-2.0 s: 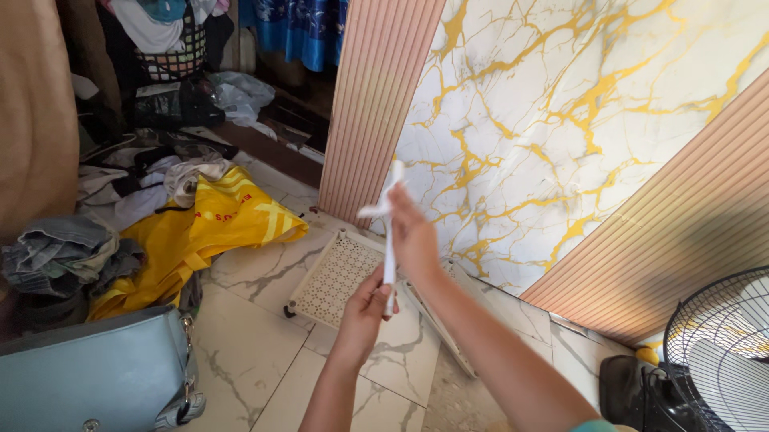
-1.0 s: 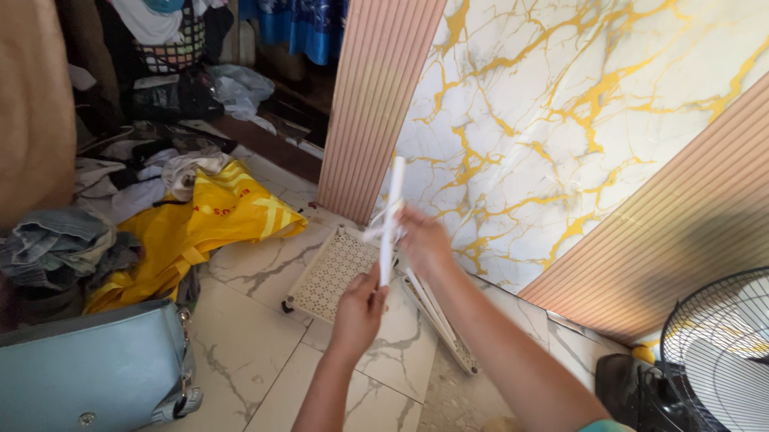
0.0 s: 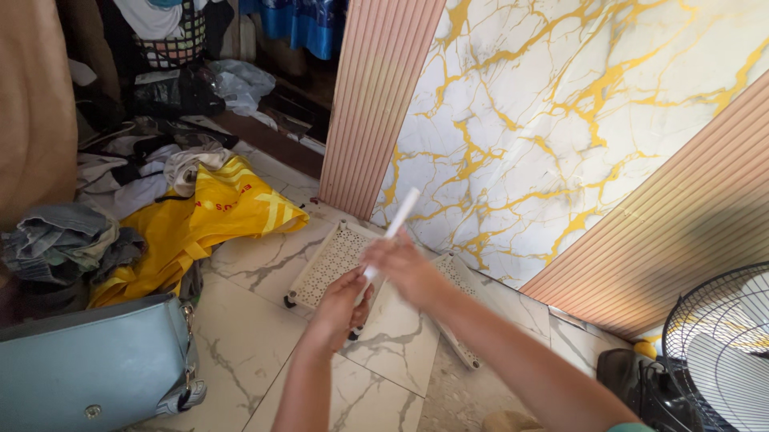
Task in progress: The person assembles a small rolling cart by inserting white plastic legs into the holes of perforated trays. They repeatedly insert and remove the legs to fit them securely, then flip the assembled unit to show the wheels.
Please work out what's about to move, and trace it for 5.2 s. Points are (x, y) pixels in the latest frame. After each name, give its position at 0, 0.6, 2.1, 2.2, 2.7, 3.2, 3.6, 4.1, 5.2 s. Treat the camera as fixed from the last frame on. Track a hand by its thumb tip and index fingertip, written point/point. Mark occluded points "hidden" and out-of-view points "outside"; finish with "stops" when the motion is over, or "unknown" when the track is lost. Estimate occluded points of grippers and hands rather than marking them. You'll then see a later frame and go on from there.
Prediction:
white plastic leg: (387, 242) (396, 239) (408, 248) (409, 248) (389, 236) (362, 268) (383, 261) (392, 234) (387, 225)
small white wipe: hidden hidden (409, 224) (406, 222) (375, 252) (386, 250) (395, 248) (394, 221) (385, 234)
left hand: (360, 281)/(372, 275) (376, 278)/(385, 263) (390, 281)/(406, 272) (389, 282)/(399, 277) (371, 277)/(368, 280) (319, 272)/(321, 254) (355, 276)/(359, 289) (361, 270)/(378, 283) (359, 269)/(377, 280)
right hand: (382, 273)/(361, 265) (432, 204)/(412, 180) (432, 171)/(421, 196) (433, 179)/(420, 203) (388, 235)/(377, 251) (385, 283)/(391, 269) (393, 265)/(388, 239) (394, 228)/(397, 221) (381, 244)/(383, 239)

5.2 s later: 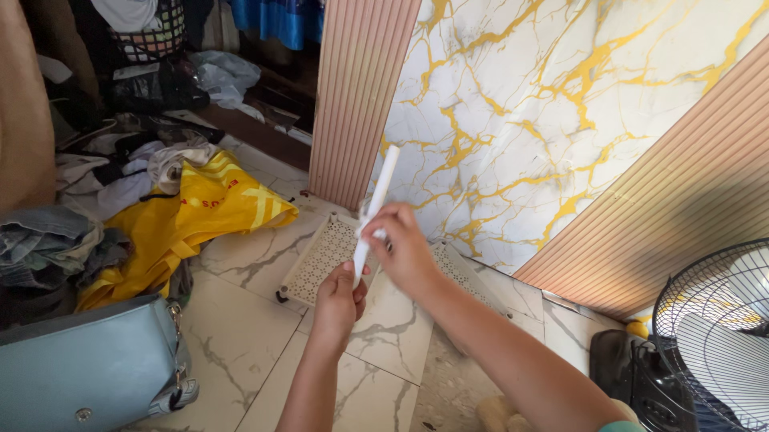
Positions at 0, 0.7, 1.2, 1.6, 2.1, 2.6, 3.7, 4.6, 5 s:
white plastic leg: (374, 217) (402, 221) (409, 222) (414, 230) (409, 218) (413, 229) (451, 247) (433, 271) (435, 271)
small white wipe: (371, 227) (419, 158) (435, 160) (437, 160) (435, 165) (458, 180) (485, 280) hidden hidden
left hand: (346, 264)/(365, 273) (375, 270)/(392, 282) (382, 274)/(379, 270) (376, 275)/(397, 287) (371, 274)/(363, 268) (363, 275)/(381, 285) (324, 296)/(320, 288) (323, 321)/(306, 314) (307, 319)/(279, 296)
right hand: (367, 238)/(369, 232) (426, 154)/(426, 150) (435, 154)/(440, 167) (455, 145)/(444, 163) (450, 149)/(444, 165) (475, 157)/(459, 168) (487, 265)/(489, 262) (444, 305)/(440, 302) (429, 306)/(432, 304)

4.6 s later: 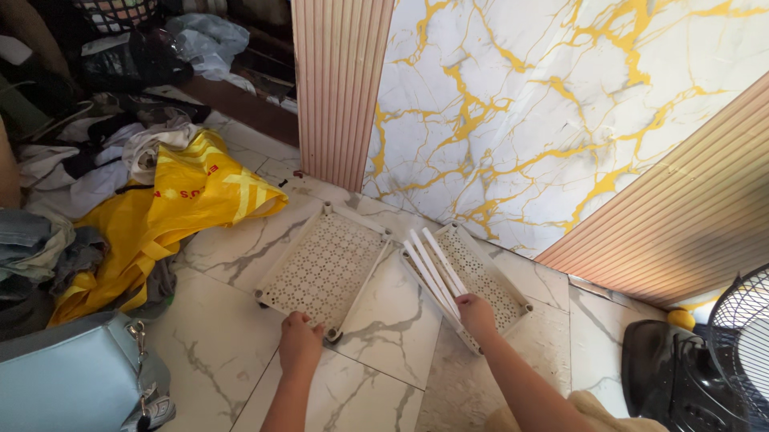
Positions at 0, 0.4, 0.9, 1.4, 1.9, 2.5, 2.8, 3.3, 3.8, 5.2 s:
perforated tray with wheels: (326, 270) (332, 272) (322, 290) (307, 278) (307, 274) (308, 271) (309, 270) (310, 271) (316, 270) (320, 257)
white plastic leg: (447, 265) (449, 266) (449, 266) (449, 266) (449, 266) (449, 266) (449, 266) (449, 266) (452, 263) (288, 279)
white plastic leg: (434, 270) (432, 270) (456, 229) (407, 228) (414, 249) (393, 242) (390, 237) (392, 240) (388, 232) (388, 232)
small white wipe: hidden hidden (445, 272) (404, 260) hidden hidden hidden hidden hidden hidden
left hand: (320, 326)/(303, 318) (303, 323)/(272, 298) (260, 330)/(245, 304) (253, 325)/(235, 298) (259, 316)/(240, 293) (258, 311)/(243, 292) (259, 310)/(244, 291) (261, 311)/(246, 292) (262, 307)/(257, 294) (288, 308)/(282, 288)
right hand: (460, 303)/(456, 299) (444, 304)/(447, 300) (441, 269)/(450, 253) (402, 260)/(402, 252) (402, 264)/(405, 255) (391, 261)/(398, 254) (389, 261)/(396, 256) (392, 272)/(398, 263) (463, 285)/(468, 275) (285, 299)/(286, 292)

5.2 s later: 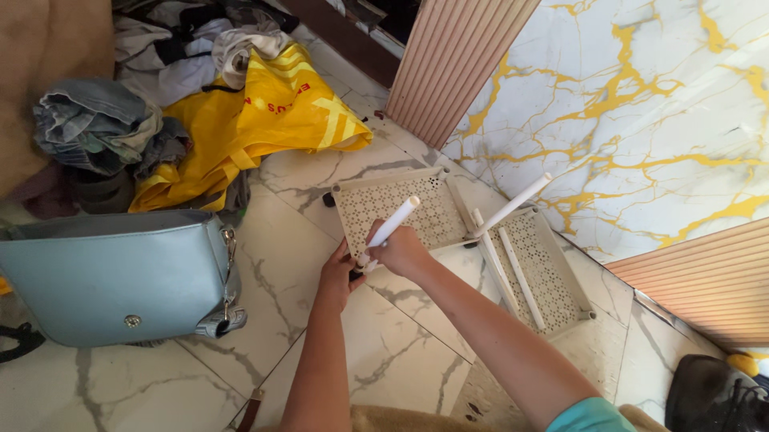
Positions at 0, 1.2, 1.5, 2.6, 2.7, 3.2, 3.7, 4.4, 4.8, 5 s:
perforated tray with wheels: (400, 216) (403, 216) (400, 212) (400, 209) (410, 211) (421, 218) (412, 230) (436, 273) (422, 253) (421, 249)
white plastic leg: (387, 233) (377, 237) (383, 233) (472, 236) (487, 237) (502, 243) (511, 249) (536, 327) (515, 300) (514, 296)
white plastic leg: (513, 205) (513, 205) (513, 205) (468, 122) (469, 122) (481, 126) (456, 130) (510, 189) (487, 164) (483, 160)
small white wipe: hidden hidden hidden hidden hidden hidden hidden (430, 271) (395, 257) hidden
left hand: (353, 260)/(348, 238) (353, 259)/(349, 239) (352, 257)/(348, 236) (341, 260)/(326, 250) (353, 255)/(343, 242) (384, 270)/(380, 249) (396, 295)/(365, 248) (397, 280)/(384, 251) (380, 260)/(375, 244) (379, 259)/(375, 245)
right hand: (369, 252)/(372, 245) (362, 260)/(365, 250) (363, 258)/(366, 249) (478, 202)/(477, 202) (499, 201)/(494, 204) (511, 209)/(502, 214) (521, 218)/(520, 217) (435, 278)/(432, 263) (399, 282)/(389, 261) (390, 275)/(383, 254)

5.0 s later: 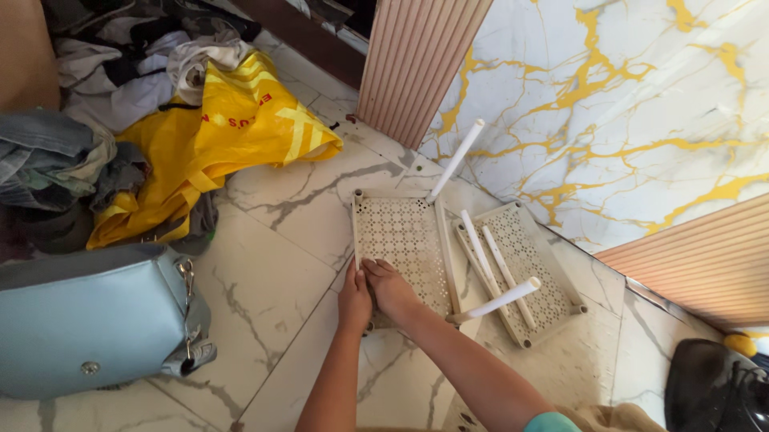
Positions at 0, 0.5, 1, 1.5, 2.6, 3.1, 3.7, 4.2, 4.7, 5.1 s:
white plastic leg: (499, 301) (510, 297) (498, 272) (497, 274) (526, 288) (517, 288) (507, 291) (516, 288) (521, 284) (508, 285)
white plastic leg: (455, 161) (455, 156) (449, 143) (446, 137) (455, 150) (454, 150) (451, 155) stops
small white wipe: hidden hidden hidden hidden hidden hidden (389, 266) (380, 201) (420, 203) (430, 246)
left hand: (359, 272)/(355, 257) (364, 270)/(360, 254) (368, 271)/(362, 253) (370, 273)/(358, 254) (375, 288)/(358, 250) (375, 284)/(358, 248) (377, 280)/(357, 253) (373, 290)/(358, 252) (370, 283)/(356, 254) (368, 283)/(353, 255)
right hand: (373, 286)/(363, 266) (368, 242)/(360, 226) (364, 215)/(359, 202) (368, 238)/(360, 228) (375, 221)/(369, 198) (381, 246)/(377, 224) (393, 291)/(388, 266) (381, 226)/(378, 202) (413, 223)/(421, 205) (420, 263)/(427, 259)

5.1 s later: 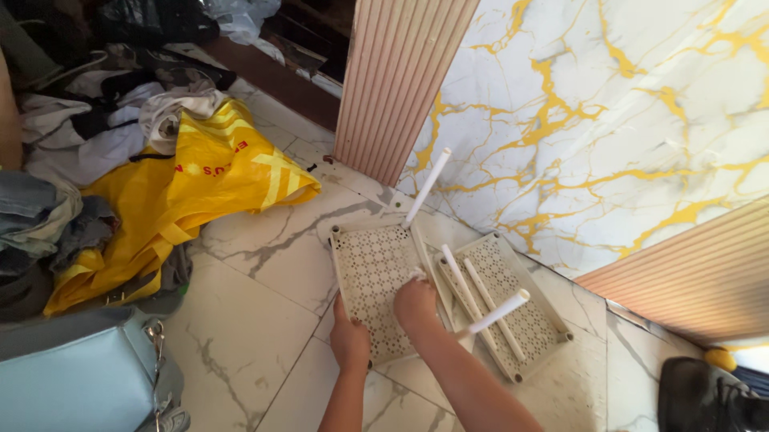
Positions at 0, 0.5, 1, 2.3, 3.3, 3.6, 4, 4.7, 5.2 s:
perforated tray with wheels: (387, 289) (385, 295) (383, 293) (379, 294) (382, 302) (380, 310) (383, 302) stops
white plastic leg: (496, 314) (482, 321) (490, 314) (467, 319) (473, 332) (470, 337) (472, 335) (480, 325) (491, 334)
white plastic leg: (428, 187) (424, 190) (423, 187) (417, 190) (420, 200) (421, 207) (423, 200) stops
small white wipe: (417, 276) (389, 332) (386, 264) hidden (349, 269) (351, 301) hidden hidden hidden
left hand: (354, 320)/(338, 292) (350, 322)/(337, 292) (350, 319)/(337, 289) (331, 304)/(332, 296) (337, 314)/(333, 303) (336, 313)/(333, 302) (342, 311)/(337, 297) (345, 323)/(333, 294) (348, 331)/(334, 296)
right hand: (407, 295)/(415, 290) (392, 359)/(390, 340) (386, 294)/(386, 267) (358, 367)/(349, 334) (341, 310)/(339, 270) (360, 329)/(349, 303) (350, 326)/(347, 297) (346, 268)/(340, 249) (352, 288)/(346, 259)

